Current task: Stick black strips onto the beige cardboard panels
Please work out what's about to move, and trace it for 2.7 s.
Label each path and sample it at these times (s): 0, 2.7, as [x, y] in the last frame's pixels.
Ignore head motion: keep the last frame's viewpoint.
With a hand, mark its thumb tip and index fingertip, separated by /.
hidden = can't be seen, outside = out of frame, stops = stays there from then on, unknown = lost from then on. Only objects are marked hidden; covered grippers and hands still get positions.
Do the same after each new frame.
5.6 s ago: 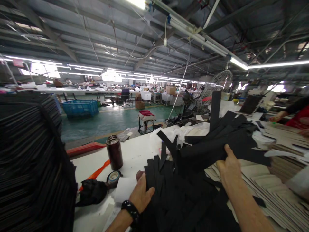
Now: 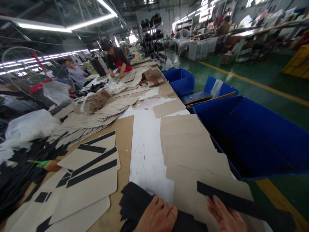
bunch of black strips: [154, 211] [175, 184]
black strip: [239, 204] [214, 179]
left hand: [173, 215]/[175, 212] [172, 184]/[186, 173]
right hand: [216, 204]/[214, 199] [241, 187]/[247, 199]

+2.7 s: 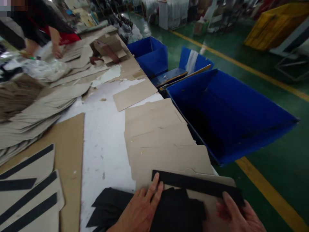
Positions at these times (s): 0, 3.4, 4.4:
bunch of black strips: [150, 209] outside outside
black strip: [197, 185] [176, 199] [177, 200]
beige cardboard panel: [198, 206] [193, 212] [200, 214]
left hand: [145, 212]/[164, 185] outside/[150, 223] outside/[152, 222]
right hand: [228, 193]/[232, 198] [210, 180]/[213, 178] [210, 179]/[211, 179]

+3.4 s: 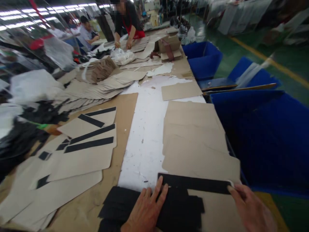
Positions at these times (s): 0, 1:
beige cardboard panel: [203, 205] [211, 212]

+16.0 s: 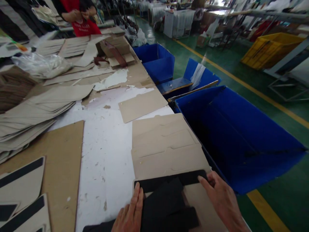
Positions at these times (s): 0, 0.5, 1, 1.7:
bunch of black strips: [152, 213] [146, 217] [145, 216] [139, 225]
left hand: [128, 216]/[144, 192] [128, 222]/[142, 190] [127, 227]/[141, 190] [130, 230]/[141, 192]
right hand: [201, 176]/[206, 183] [203, 176]/[206, 181] [202, 174]/[205, 177] [217, 202]/[217, 200]

